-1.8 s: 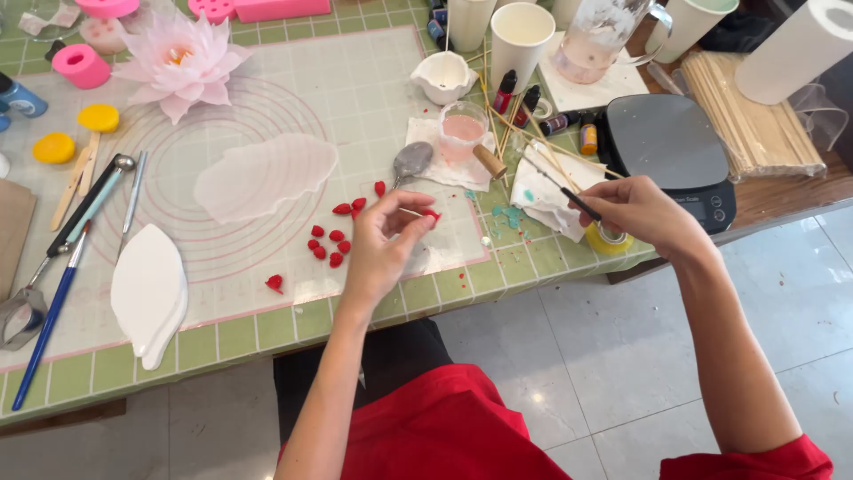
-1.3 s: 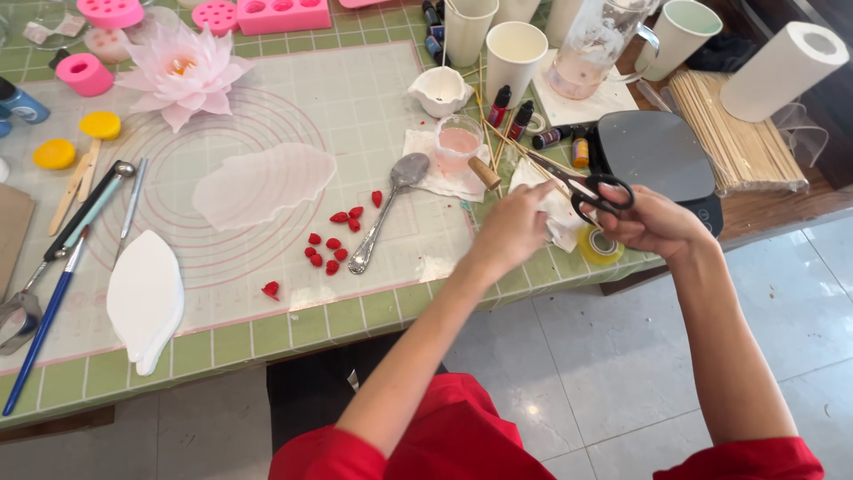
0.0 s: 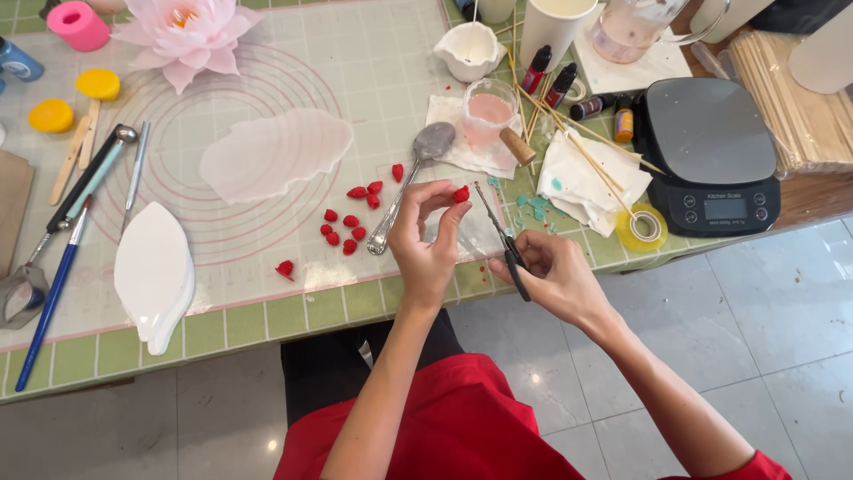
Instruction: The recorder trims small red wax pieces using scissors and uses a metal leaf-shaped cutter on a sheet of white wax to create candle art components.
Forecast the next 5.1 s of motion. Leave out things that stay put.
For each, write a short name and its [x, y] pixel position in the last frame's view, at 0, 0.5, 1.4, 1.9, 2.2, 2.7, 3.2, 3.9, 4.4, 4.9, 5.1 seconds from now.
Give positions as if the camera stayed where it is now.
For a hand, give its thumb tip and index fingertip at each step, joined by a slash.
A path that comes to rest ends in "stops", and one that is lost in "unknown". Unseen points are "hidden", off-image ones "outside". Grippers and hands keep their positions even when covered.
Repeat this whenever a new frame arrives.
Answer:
black-handled scissors: [507, 245] [502, 243] [505, 250] [548, 238] [544, 238] [541, 239] [536, 237] [543, 236] [557, 238] stops
small red wax piece: [460, 195] [464, 195] [463, 202] [512, 180] [509, 176] [508, 179] [487, 171] [512, 179] [522, 180] [532, 180] [531, 181]
left hand: [464, 201]/[448, 185] [466, 200]/[449, 201] [466, 205]/[446, 218] [511, 181]/[490, 187] [507, 182]/[488, 186] [508, 184]/[492, 186] [473, 174]/[481, 161] [516, 186]/[512, 172] [522, 182]/[523, 170] [527, 186]/[529, 176] [527, 186]/[528, 176]
right hand: [494, 266]/[515, 273] [491, 257]/[518, 272] [493, 264]/[524, 286] [534, 246]/[561, 277] [529, 243]/[553, 271] [528, 244]/[551, 278] [525, 257]/[564, 270] [531, 249]/[559, 274] [542, 249]/[576, 278] stops

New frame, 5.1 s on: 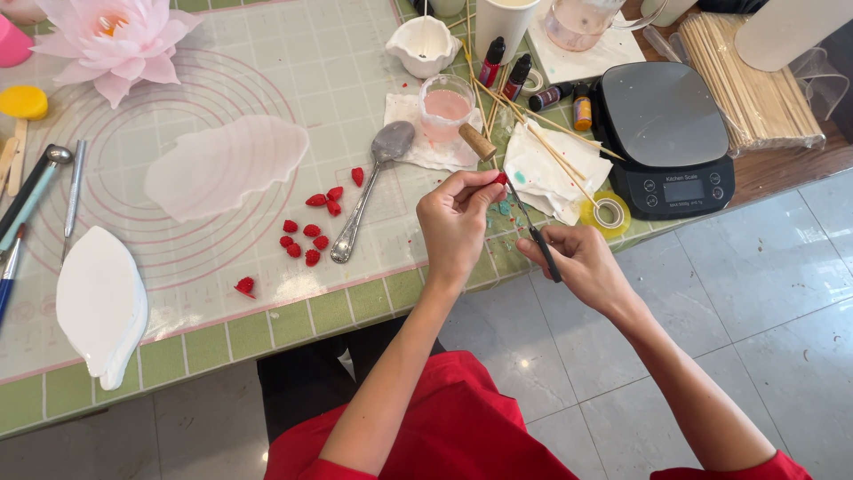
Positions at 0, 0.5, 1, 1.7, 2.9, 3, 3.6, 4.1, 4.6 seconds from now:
black-handled scissors: [534, 232] [529, 236] [524, 227] [538, 227] [525, 225] [527, 224] [494, 260] [514, 249] [525, 246]
small red wax piece: [500, 179] [489, 179] [496, 181] [456, 186] [273, 260] stops
small red wax piece: [245, 285] [245, 285] [245, 285] [245, 285] [239, 307] [241, 308] [477, 184] [507, 185] [505, 191]
left hand: [496, 183]/[497, 173] [485, 181]/[489, 168] [484, 182]/[489, 174] [463, 197]/[459, 173] [246, 294]/[241, 282] [243, 304]/[244, 291] [472, 193]/[469, 170] [493, 194]/[492, 177] [503, 195]/[503, 183]
right hand: [521, 243]/[553, 272] [515, 249]/[545, 275] [508, 249]/[551, 257] [548, 220]/[549, 258] [508, 253]/[499, 243] [510, 253]/[500, 243] [478, 279]/[485, 291] [500, 259]/[499, 278] [509, 252]/[519, 284]

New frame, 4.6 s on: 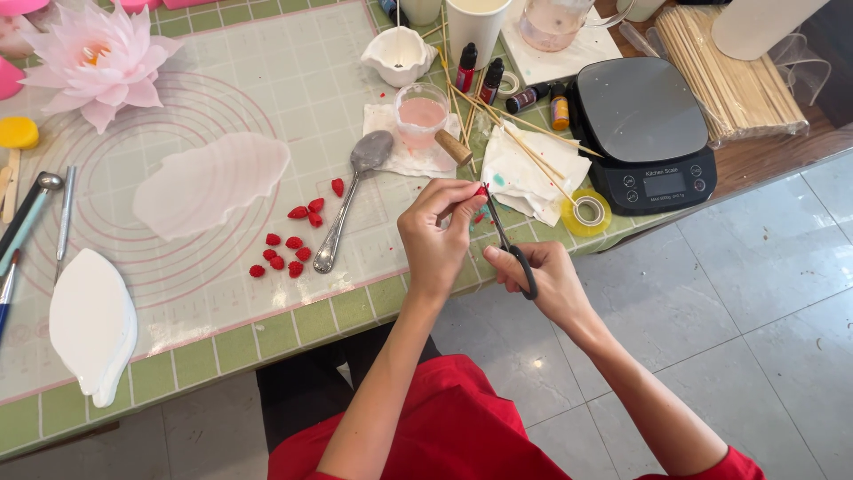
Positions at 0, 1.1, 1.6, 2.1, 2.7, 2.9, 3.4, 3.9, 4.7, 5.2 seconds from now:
small red wax piece: [480, 192] [478, 186] [475, 183] [471, 187] [467, 183] [472, 187] [474, 189] [458, 183] [463, 186] [455, 184]
left hand: [480, 196]/[479, 184] [475, 193]/[477, 180] [471, 190]/[475, 177] [468, 191]/[442, 183] [465, 190]/[455, 172] [467, 192]/[457, 175] [467, 194]/[465, 186] [449, 189]/[456, 170] [458, 192]/[463, 175] [446, 186]/[459, 170]
right hand: [491, 252]/[504, 284] [487, 248]/[508, 278] [486, 248]/[507, 272] [483, 254]/[523, 283] [488, 248]/[511, 273] [487, 247]/[522, 273] [488, 250]/[520, 278] [487, 250]/[515, 273] [470, 252]/[529, 269] [486, 245]/[526, 268]

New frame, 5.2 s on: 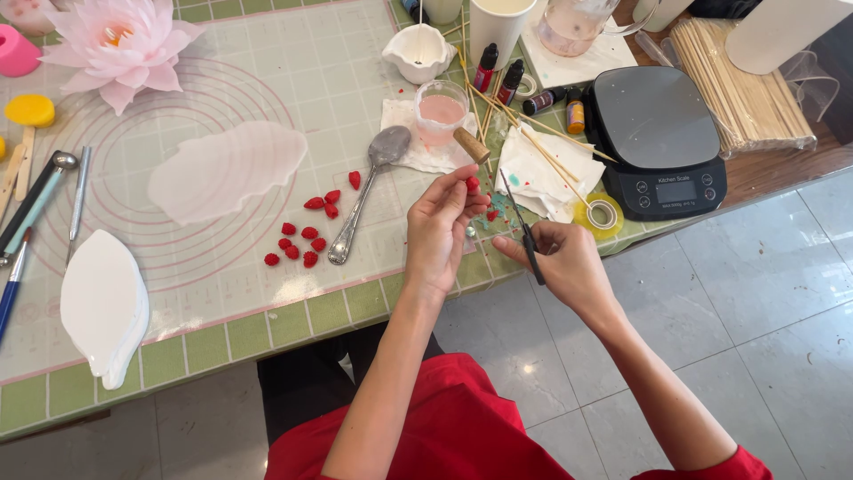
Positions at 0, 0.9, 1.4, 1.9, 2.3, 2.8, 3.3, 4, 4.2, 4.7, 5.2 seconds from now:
black-handled scissors: [526, 235] [526, 237] [507, 236] [494, 253] [503, 248] [510, 240] [509, 241] [521, 242] stops
small red wax piece: [472, 183] [230, 264] [249, 267] [268, 270] [283, 272] stops
small red wax piece: [311, 259] [311, 259] [310, 261] [377, 192] [480, 177] [488, 176] [487, 179] stops
left hand: [461, 184]/[474, 168] [244, 262]/[243, 244] [307, 272]/[306, 258] [366, 199]/[364, 185] [475, 176]/[470, 165] [489, 182]/[485, 177] [486, 185]/[484, 185] [482, 186]/[486, 175] stops
right hand: [499, 245]/[538, 269] [509, 252]/[554, 272] [489, 250]/[532, 272] [473, 259]/[500, 274] [477, 255]/[498, 273] [484, 242]/[500, 272] [483, 245]/[509, 275] [495, 249]/[534, 280] [494, 246]/[529, 275] [492, 247]/[541, 275] [494, 249]/[544, 280]

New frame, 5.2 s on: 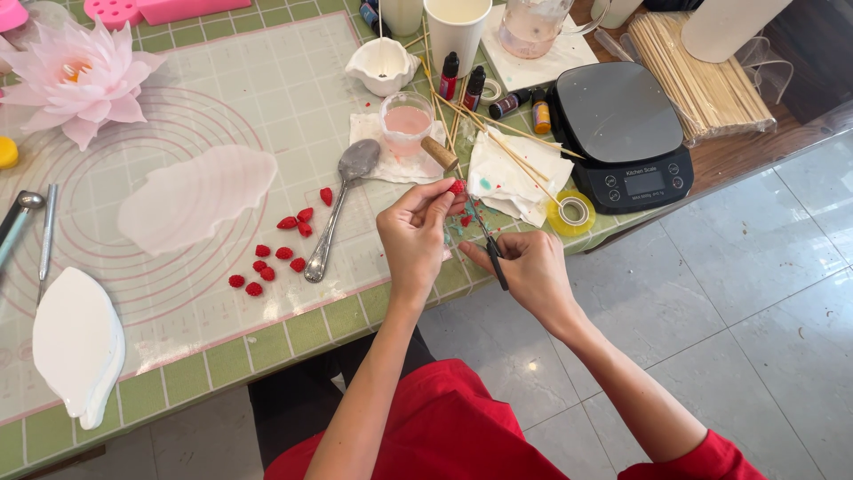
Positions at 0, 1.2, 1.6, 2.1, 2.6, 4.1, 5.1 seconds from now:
black-handled scissors: [490, 243] [488, 238] [486, 240] [489, 240] [490, 234] [494, 240] [529, 231]
left hand: [450, 192]/[454, 179] [445, 194]/[451, 182] [454, 194]/[452, 180] [455, 195]/[453, 183] [450, 188]/[452, 177] [453, 190]/[455, 185] [445, 164]/[461, 172]
right hand: [466, 249]/[517, 275] [475, 252]/[506, 258] [469, 254]/[492, 270] [470, 256]/[508, 273] [472, 251]/[481, 263] [471, 251]/[519, 270] [534, 228]/[536, 264]

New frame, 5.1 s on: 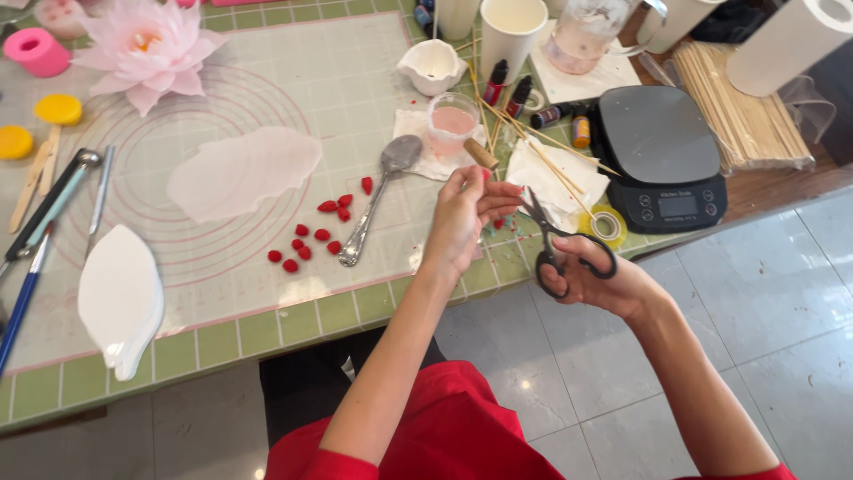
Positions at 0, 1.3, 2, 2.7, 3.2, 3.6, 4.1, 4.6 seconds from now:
black-handled scissors: [554, 240] [530, 229] [545, 230] [524, 230] [517, 239] [522, 240] stops
small red wax piece: [328, 207] [328, 207] [318, 217] [338, 205] [486, 186] [499, 182] [499, 186] [501, 190]
left hand: [477, 166]/[492, 175] [279, 240]/[276, 227] [310, 225]/[311, 218] [337, 218]/[343, 206] [483, 190]/[482, 185] [496, 189]/[494, 184] stops
right hand: [559, 237]/[558, 273] [512, 264]/[550, 262] [544, 251]/[563, 232] [532, 256]/[536, 246] [501, 256]/[512, 262] [501, 251]/[524, 262] [513, 246]/[526, 271] [507, 254]/[540, 267]

